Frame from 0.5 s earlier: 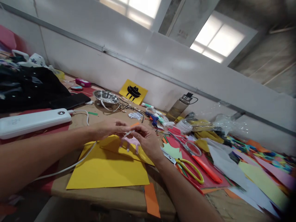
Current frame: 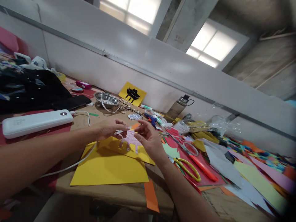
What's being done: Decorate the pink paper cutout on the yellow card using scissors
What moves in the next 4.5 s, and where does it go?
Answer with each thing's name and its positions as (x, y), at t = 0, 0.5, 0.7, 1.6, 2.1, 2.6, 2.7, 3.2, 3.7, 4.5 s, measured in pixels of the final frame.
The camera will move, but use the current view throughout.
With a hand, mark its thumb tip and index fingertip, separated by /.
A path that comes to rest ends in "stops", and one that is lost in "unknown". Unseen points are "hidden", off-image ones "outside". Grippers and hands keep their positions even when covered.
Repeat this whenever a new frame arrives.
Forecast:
large scissors with red handle: (175, 162) (172, 162) (175, 162) (142, 129) (139, 134) (138, 134) (138, 135) (138, 135) (138, 136) (161, 141)
small pale paper strip: (121, 131) (118, 123) (117, 123) (115, 123) (117, 126) (121, 129) (121, 129) hidden hidden hidden
left hand: (131, 129)/(128, 131) (126, 120)/(124, 122) (125, 119)/(123, 121) (124, 118)/(122, 119) (127, 119)/(123, 121) (129, 125)/(128, 124) (129, 125)/(128, 125) (129, 125)/(129, 124) (127, 126)/(128, 124) (126, 127)/(125, 128)
right hand: (136, 135)/(138, 123) (180, 171)/(174, 159) (182, 172)/(175, 156) (144, 136)/(140, 122) (137, 141)/(137, 131) (135, 141)/(135, 132) (135, 142)/(135, 132) (135, 142)/(134, 132) (135, 142)/(134, 133) (156, 146)/(158, 136)

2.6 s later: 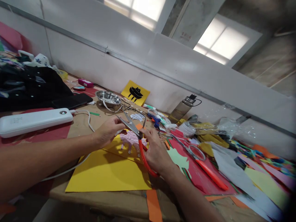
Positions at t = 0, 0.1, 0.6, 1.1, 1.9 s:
large scissors with red handle: (140, 136) (140, 137) (140, 137) (140, 138) (165, 145)
right hand: (137, 144)/(137, 134) (137, 144)/(137, 133) (137, 144)/(136, 133) (137, 145)/(137, 135) (159, 149)/(162, 139)

